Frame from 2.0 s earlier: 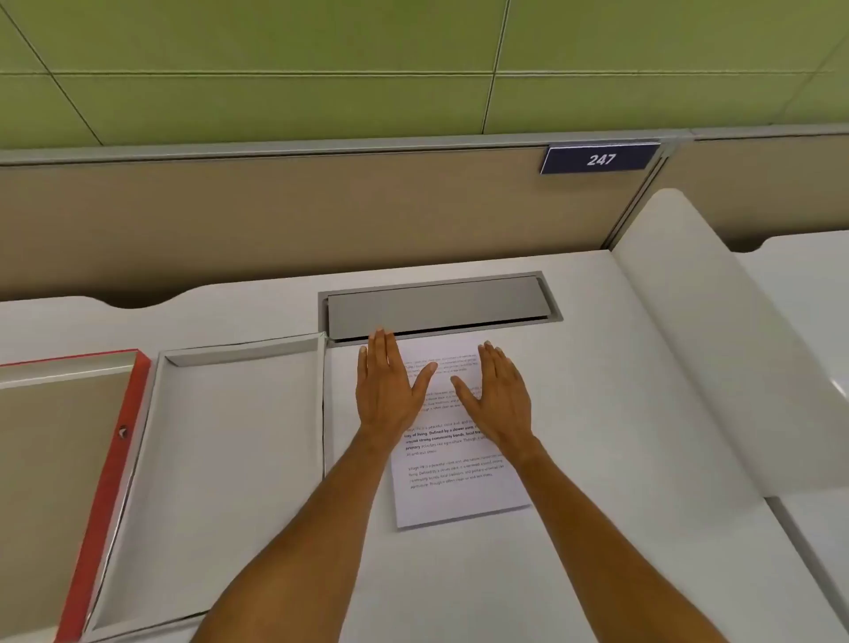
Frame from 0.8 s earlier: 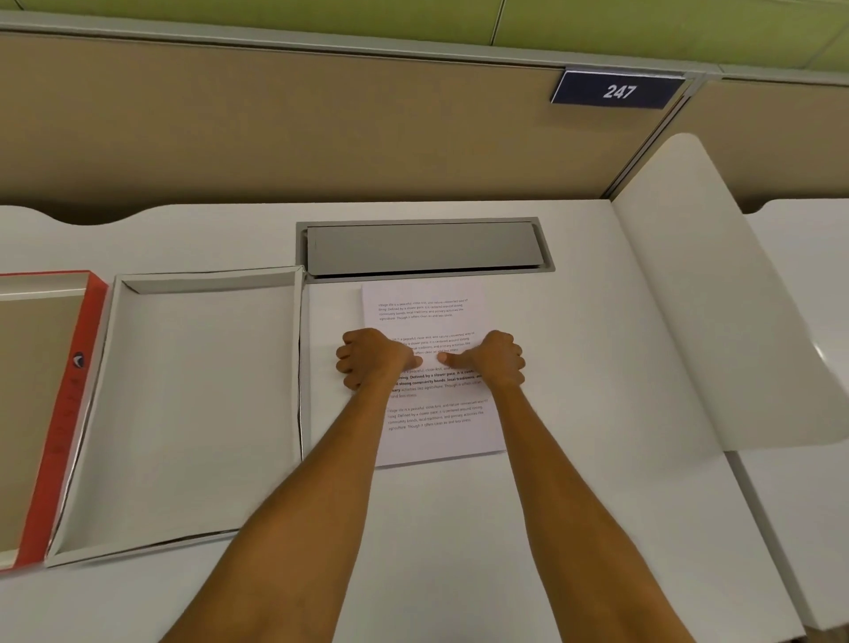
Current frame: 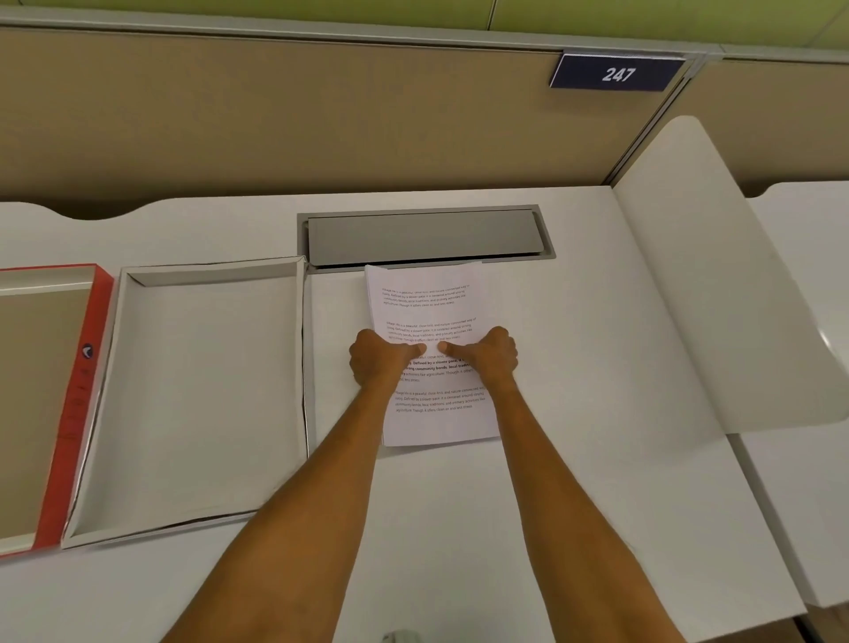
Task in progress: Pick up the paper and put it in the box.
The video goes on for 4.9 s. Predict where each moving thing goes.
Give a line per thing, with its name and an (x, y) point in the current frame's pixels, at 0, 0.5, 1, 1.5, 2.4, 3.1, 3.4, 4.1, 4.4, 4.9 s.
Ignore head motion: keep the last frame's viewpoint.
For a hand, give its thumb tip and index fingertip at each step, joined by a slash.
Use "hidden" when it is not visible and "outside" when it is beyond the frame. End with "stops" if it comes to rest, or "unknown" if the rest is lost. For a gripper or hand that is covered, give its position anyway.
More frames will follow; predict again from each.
stack of printed paper: (432, 354) (438, 325) (461, 312) (458, 318) (447, 310) (380, 314) (332, 325) (209, 351) (180, 364) (183, 378)
left hand: (423, 342)/(391, 343) (427, 315)/(393, 304) (434, 309)/(397, 279) (433, 318)/(388, 284) (417, 306)/(384, 279) (350, 296)/(300, 270) (309, 304)/(258, 278) (187, 330)/(140, 310) (168, 349)/(127, 329) (156, 367)/(140, 344)
right hand: (440, 343)/(480, 339) (456, 308)/(500, 302) (475, 310)/(526, 289) (470, 320)/(524, 290) (460, 308)/(512, 293) (399, 291)/(453, 278) (355, 300)/(410, 286) (232, 325)/(294, 307) (211, 337)/(273, 318) (223, 356)/(269, 336)

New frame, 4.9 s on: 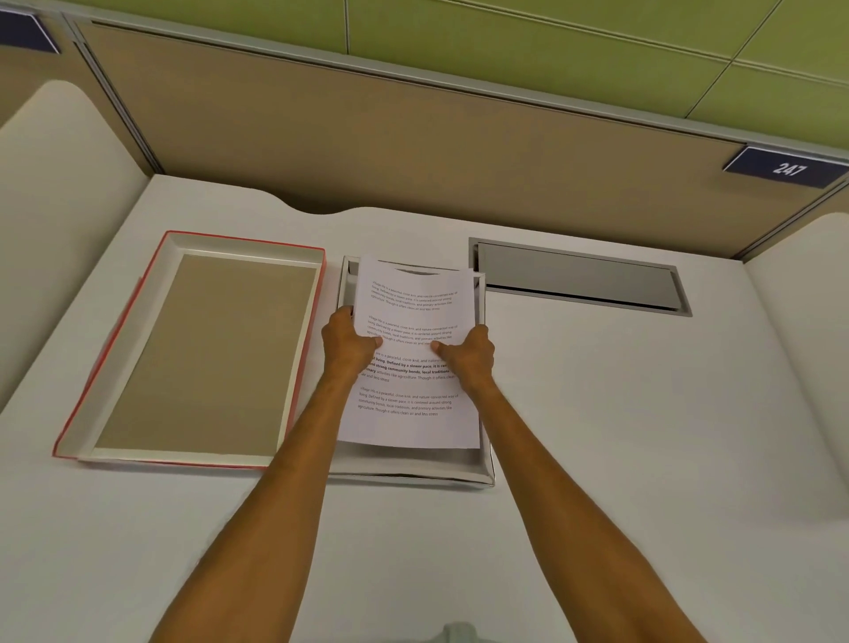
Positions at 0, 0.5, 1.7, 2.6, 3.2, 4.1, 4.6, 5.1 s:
left hand: (382, 341)/(367, 320) (377, 343)/(363, 325) (380, 353)/(357, 345) (394, 354)/(366, 335) (401, 413)/(398, 415) (400, 413)/(397, 413) (392, 411)/(397, 430) (271, 322)/(254, 306)
right hand: (432, 343)/(463, 334) (442, 346)/(456, 341) (436, 360)/(463, 346) (435, 327)/(464, 315) (410, 304)/(422, 279) (402, 307)/(411, 282) (400, 299)/(412, 279) (335, 302)/(353, 295)

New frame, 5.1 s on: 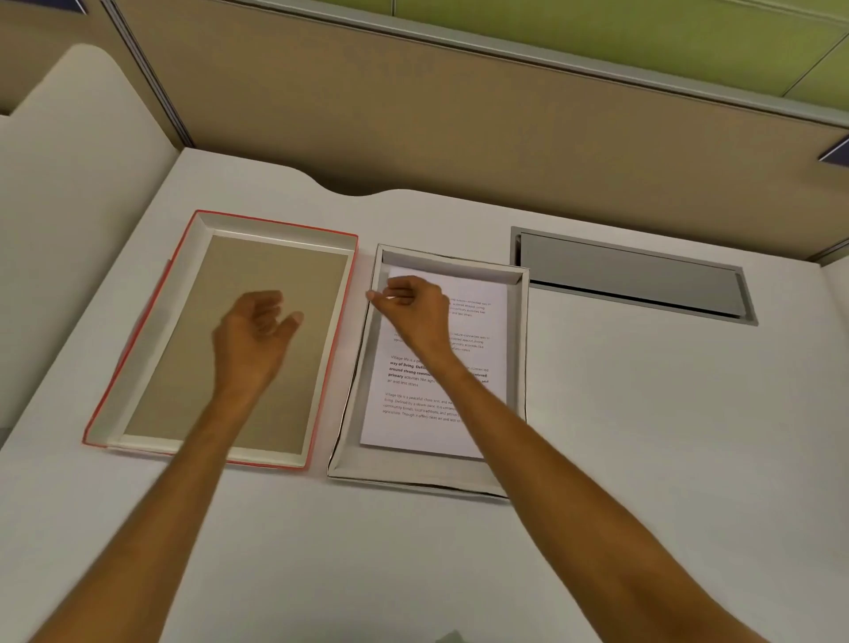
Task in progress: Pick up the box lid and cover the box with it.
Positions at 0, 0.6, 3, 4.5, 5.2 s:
red-edged box lid: (236, 338) (242, 339) (317, 281) (444, 366) (444, 370)
left hand: (302, 318)/(284, 299) (172, 345)/(130, 323) (269, 307)/(301, 339) (368, 344)/(351, 322) (416, 344)/(395, 304)
right hand: (370, 298)/(388, 290) (320, 364)/(330, 368) (358, 225)/(353, 221) (527, 347)/(530, 338) (478, 356)/(515, 321)

